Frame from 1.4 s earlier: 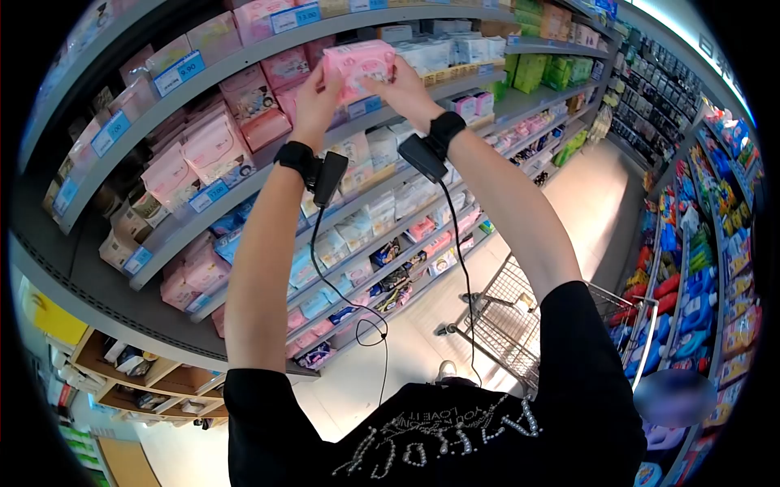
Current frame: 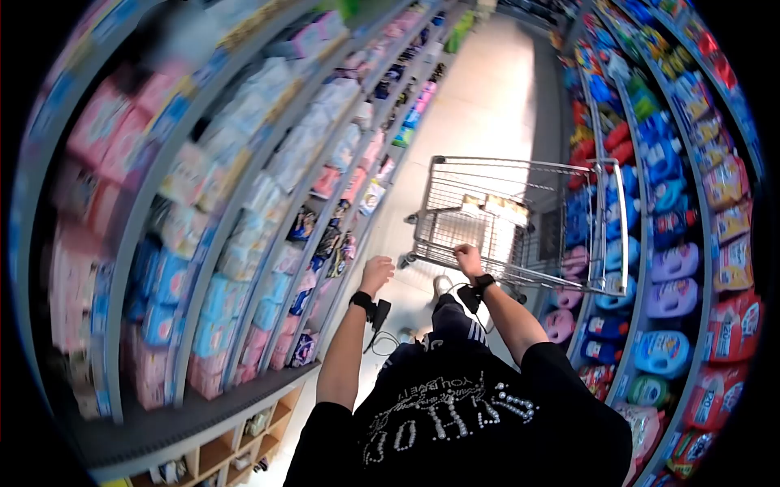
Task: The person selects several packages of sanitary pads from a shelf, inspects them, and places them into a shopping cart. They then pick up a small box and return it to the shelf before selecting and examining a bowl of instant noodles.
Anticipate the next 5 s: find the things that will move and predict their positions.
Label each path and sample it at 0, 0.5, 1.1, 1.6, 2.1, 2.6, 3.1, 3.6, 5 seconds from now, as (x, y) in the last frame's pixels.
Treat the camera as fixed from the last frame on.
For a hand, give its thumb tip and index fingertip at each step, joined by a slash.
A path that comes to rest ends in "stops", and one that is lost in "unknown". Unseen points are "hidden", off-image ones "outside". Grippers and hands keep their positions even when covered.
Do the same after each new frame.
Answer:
small gold and white pack: (472, 205) (472, 205) (474, 196) (455, 217) (403, 251) (361, 284) (295, 310) (100, 393) hidden
left hand: (391, 262)/(392, 258) (448, 236)/(447, 235) (432, 228)/(425, 232) (436, 227)/(428, 227) (392, 256)/(386, 247) (342, 294)/(343, 281) (293, 324)/(283, 311) (106, 410)/(92, 400) (376, 304)/(376, 299)
right hand: (458, 249)/(454, 249) (501, 239)/(499, 237) (459, 202)/(473, 191) (451, 214)/(458, 215) (410, 235)/(410, 229) (371, 272)/(360, 264) (294, 304)/(289, 292) (109, 408)/(81, 393) (433, 279)/(427, 272)

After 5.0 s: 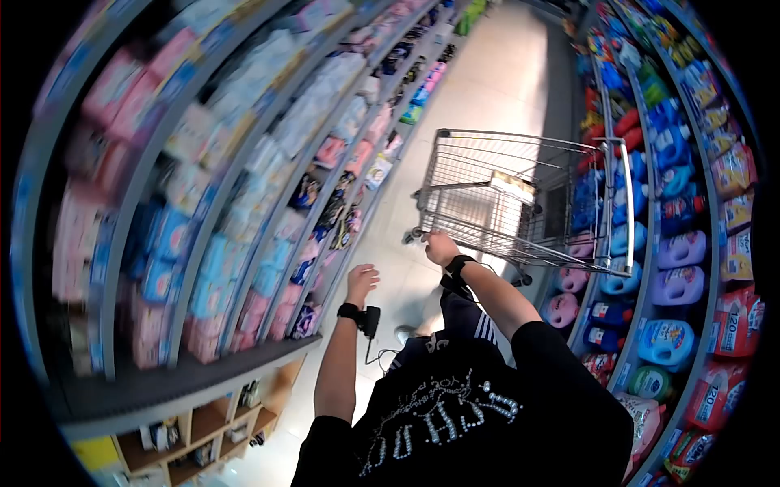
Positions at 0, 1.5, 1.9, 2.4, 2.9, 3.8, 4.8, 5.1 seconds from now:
small gold and white pack: (501, 181) (467, 193) (396, 216) (295, 275) (255, 315) (94, 339) (71, 323) (78, 323)
left hand: (371, 267)/(372, 263) (442, 194)/(436, 194) (401, 226)/(384, 217) (286, 285)/(288, 273) (246, 328)/(249, 315) (102, 354)/(101, 342) (76, 333)/(71, 332) (82, 333)/(83, 332)
right hand: (430, 245)/(425, 239) (465, 179)/(471, 186) (395, 211)/(407, 205) (292, 255)/(294, 257) (247, 297)/(243, 297) (94, 349)/(81, 325) (73, 320)/(54, 314) (80, 318)/(62, 317)

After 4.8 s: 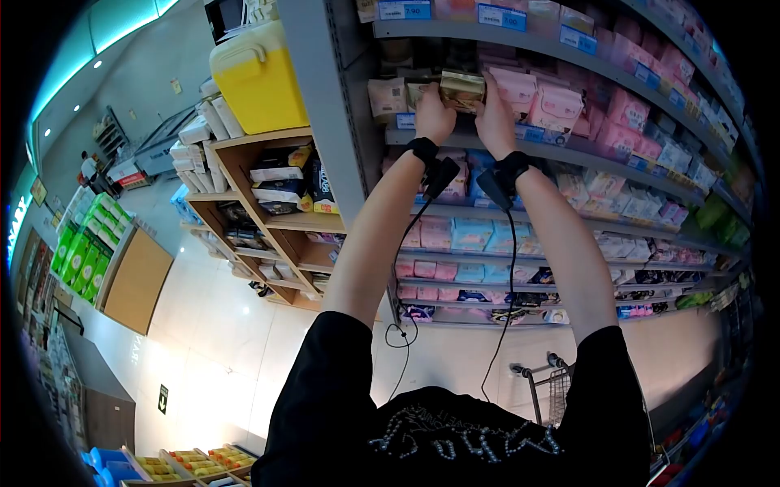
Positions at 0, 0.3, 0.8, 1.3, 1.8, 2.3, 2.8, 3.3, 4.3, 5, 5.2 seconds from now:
small gold and white pack: (597, 424) (597, 424) (597, 424) (597, 424) (597, 424) (600, 423) (587, 424) (595, 375) (592, 368) (590, 423) (593, 404)
left hand: (450, 98)/(442, 87) (450, 105)/(442, 104) (456, 154)/(453, 128) (509, 341)/(510, 341) (581, 385)/(581, 384) (586, 384)/(582, 385) (587, 375)/(581, 376) (595, 383)/(599, 366) (583, 365)/(589, 362) (586, 414)/(585, 413) (586, 402)/(586, 399)
right hand: (484, 102)/(486, 74) (483, 110)/(481, 84) (502, 155)/(507, 127) (566, 379)/(567, 374) (602, 425)/(601, 423) (606, 417)/(609, 422) (591, 413)/(592, 420) (600, 372)/(601, 375) (614, 369)/(608, 362) (607, 430)/(602, 420) (612, 407)/(607, 399)

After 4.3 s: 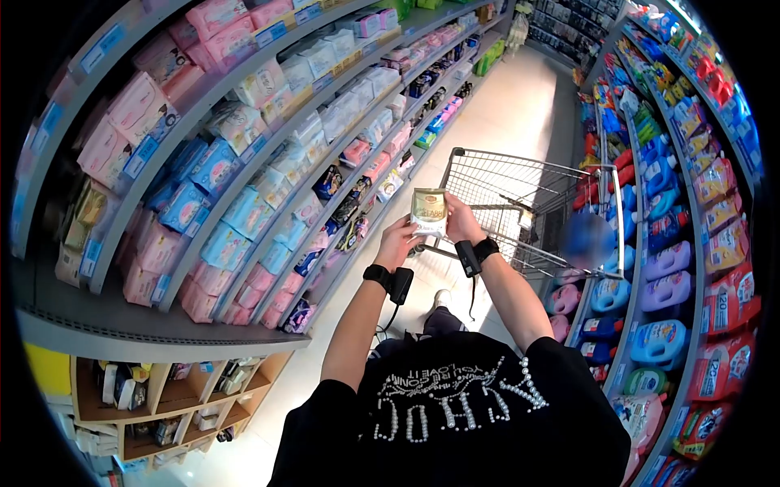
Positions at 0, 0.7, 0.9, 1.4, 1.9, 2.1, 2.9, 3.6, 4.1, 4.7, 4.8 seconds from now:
small gold and white pack: (429, 211) (493, 240) (472, 228) (246, 193) (51, 225) (51, 217) (60, 217) stops
small gold and white pack: (525, 218) (525, 218) (525, 218) (525, 218) (525, 218) (525, 218) (525, 218) (525, 218) (525, 218) (500, 235) (490, 235)
left hand: (414, 222)/(418, 211) (476, 243)/(477, 241) (461, 237)/(461, 232) (243, 205)/(241, 198) (51, 241)/(51, 248) (47, 227)/(47, 233) (112, 235)/(117, 232) (463, 208)/(461, 208) stops
right hand: (448, 190)/(435, 191) (516, 227)/(502, 224) (492, 211)/(480, 210) (247, 204)/(244, 171) (66, 234)/(53, 211) (59, 220)/(46, 207) (121, 226)/(116, 227) (525, 224)/(521, 222) (522, 224)/(529, 222) (496, 228)/(513, 234) (489, 226)/(500, 233)

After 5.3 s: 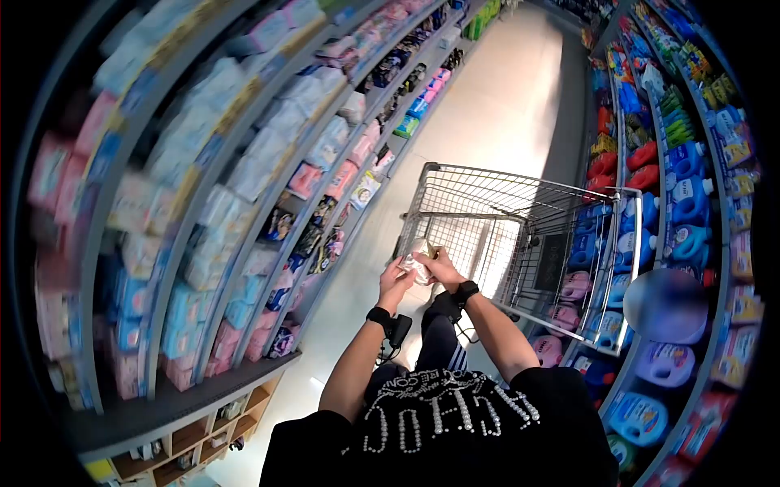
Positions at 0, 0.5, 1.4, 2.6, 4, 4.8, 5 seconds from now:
small gold and white pack: (420, 259) (350, 327) (439, 355) (85, 375) (55, 349) hidden hidden
left hand: (415, 268)/(406, 254) (339, 341)/(344, 329) (410, 365)/(422, 355) (91, 413)/(87, 403) (195, 380)/(196, 378) (368, 383)/(369, 378) (360, 374)/(362, 369)
right hand: (416, 251)/(429, 249) (362, 324)/(356, 317) (466, 371)/(463, 343) (102, 416)/(80, 410) (312, 338)/(306, 334) (468, 361)/(466, 353) (453, 375)/(453, 367)

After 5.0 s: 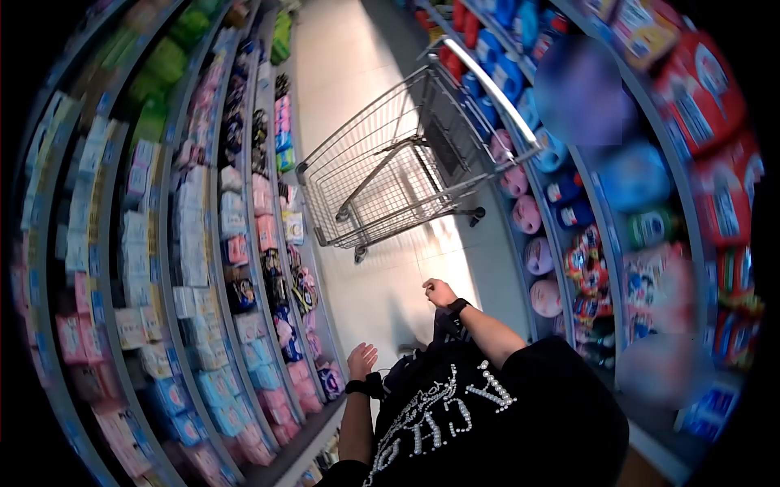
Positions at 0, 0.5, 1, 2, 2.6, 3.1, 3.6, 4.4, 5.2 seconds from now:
left hand: (361, 344)/(363, 340) (373, 359)/(375, 359) (487, 421)/(487, 417) outside (628, 485)/(627, 483) (689, 441)/(687, 439) (716, 392)/(714, 391) unknown
right hand: (429, 287)/(425, 282) (502, 396)/(500, 393) (507, 484)/(511, 479) outside outside (652, 483)/(651, 481) unknown

